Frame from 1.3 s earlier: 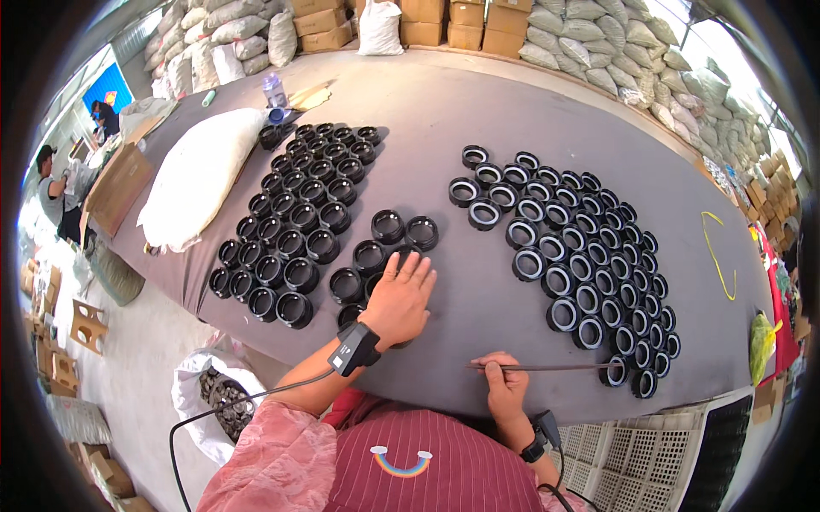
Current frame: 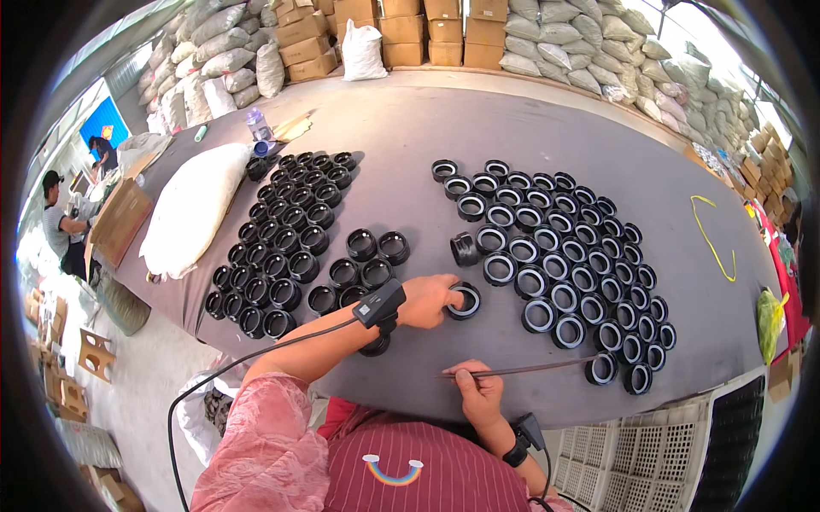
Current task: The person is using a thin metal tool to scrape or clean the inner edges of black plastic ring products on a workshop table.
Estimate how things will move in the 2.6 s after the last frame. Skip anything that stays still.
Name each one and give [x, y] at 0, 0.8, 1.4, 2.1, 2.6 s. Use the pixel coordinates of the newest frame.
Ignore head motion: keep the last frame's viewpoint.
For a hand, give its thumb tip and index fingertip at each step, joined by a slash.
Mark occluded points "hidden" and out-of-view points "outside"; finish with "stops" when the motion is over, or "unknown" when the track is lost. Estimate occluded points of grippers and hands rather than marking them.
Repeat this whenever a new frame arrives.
thin metal scraping tool: [519, 370] [533, 383] [540, 407] [513, 421] [522, 426]
black plastic ring with pale inner rim: [465, 248] [459, 285] [448, 387] stops
left hand: [436, 310]/[453, 303] [450, 278]/[447, 267] [436, 413]/[440, 380] [435, 411]/[437, 392] [438, 411]/[435, 395]
right hand: [459, 370]/[450, 372] [478, 377]/[468, 377] [486, 396]/[479, 391] [449, 393]/[447, 386] [464, 390]/[467, 387]

